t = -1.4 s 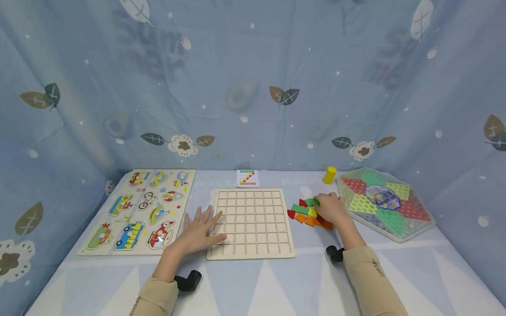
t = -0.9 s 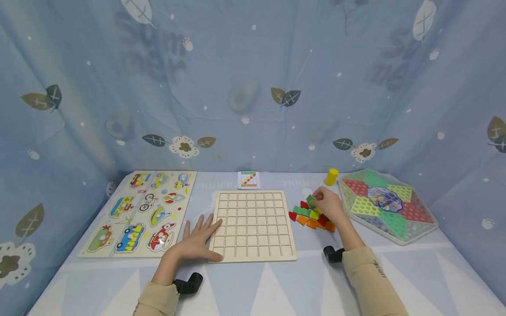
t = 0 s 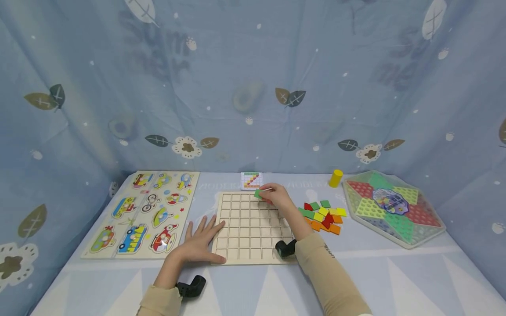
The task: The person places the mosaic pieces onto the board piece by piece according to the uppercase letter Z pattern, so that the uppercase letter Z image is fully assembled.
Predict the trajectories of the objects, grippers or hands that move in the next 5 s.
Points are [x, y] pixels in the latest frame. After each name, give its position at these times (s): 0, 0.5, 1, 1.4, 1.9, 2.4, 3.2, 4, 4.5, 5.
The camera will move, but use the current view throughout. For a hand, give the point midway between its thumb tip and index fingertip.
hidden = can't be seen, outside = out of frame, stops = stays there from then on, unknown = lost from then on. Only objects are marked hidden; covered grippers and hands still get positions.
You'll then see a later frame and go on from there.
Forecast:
green square tile: [259, 194] [243, 195] [236, 197] stops
green square tile: [315, 206] [315, 206] [315, 206] [315, 206] [315, 206] [315, 206] hidden [314, 206] [313, 200] [302, 195]
right hand: [257, 191] [240, 193] [233, 195] [233, 197] [238, 189] [258, 185] [295, 188] [310, 205] [309, 203] [300, 195]

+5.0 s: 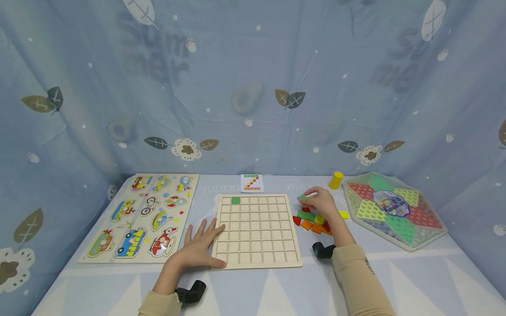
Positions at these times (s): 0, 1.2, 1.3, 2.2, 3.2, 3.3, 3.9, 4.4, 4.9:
green square tile: [303, 197] [256, 197] [253, 196] [244, 200] stops
right hand: [300, 197] [255, 194] [251, 194] [243, 198] [265, 192] [268, 192] [292, 193] [311, 196] [316, 201]

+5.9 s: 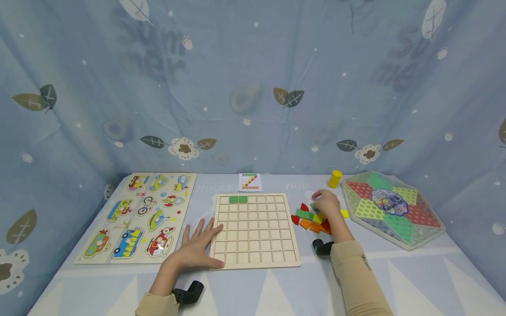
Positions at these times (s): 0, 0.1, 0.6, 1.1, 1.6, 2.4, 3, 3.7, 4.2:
green square tile: [315, 205] [313, 204] [310, 195] [292, 193] [272, 196] [252, 198] stops
right hand: [312, 203] [311, 203] [304, 196] [287, 192] [270, 193] [250, 194] [250, 197] [269, 194] [286, 198]

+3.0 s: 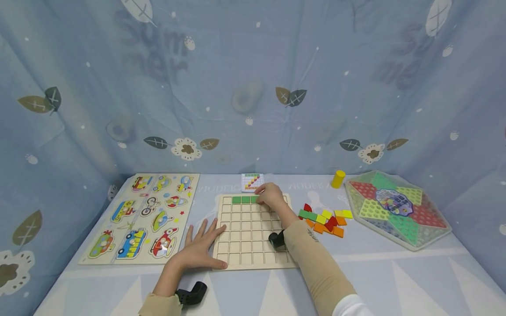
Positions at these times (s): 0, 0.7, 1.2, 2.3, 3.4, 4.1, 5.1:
green square tile: [304, 213] [304, 213] [304, 213] [302, 214] [293, 207] [270, 202] [264, 199]
right hand: [253, 197] [272, 194] [289, 198] [301, 215] [290, 203] [267, 196] [263, 198]

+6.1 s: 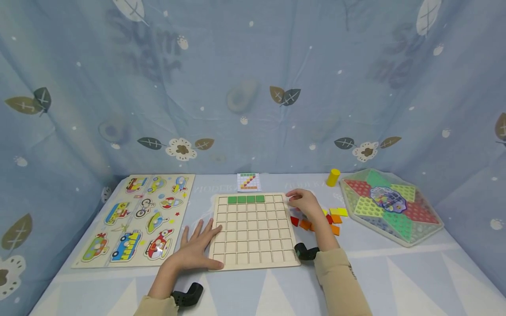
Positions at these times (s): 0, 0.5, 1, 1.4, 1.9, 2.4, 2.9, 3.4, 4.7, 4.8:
green square tile: [307, 214] [306, 214] [306, 212] [298, 205] [284, 202] [271, 198] stops
right hand: [285, 199] [301, 212] [301, 213] [293, 206] [282, 200] [270, 195] [267, 197] [271, 193] [299, 205] [299, 205]

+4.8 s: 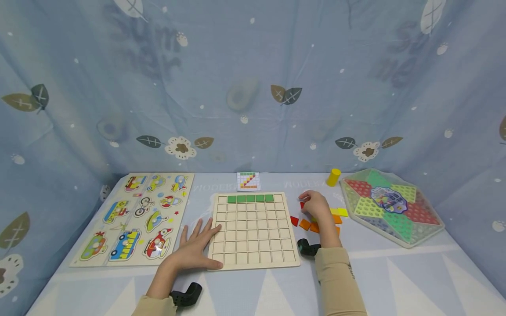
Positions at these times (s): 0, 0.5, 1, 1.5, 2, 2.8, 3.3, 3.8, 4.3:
red quarter-circle tile: [303, 204] [301, 200] [277, 203] [270, 206] stops
right hand: [299, 205] [295, 202] [273, 201] [269, 202] [270, 201] [294, 194] [306, 197] [317, 208] [316, 211]

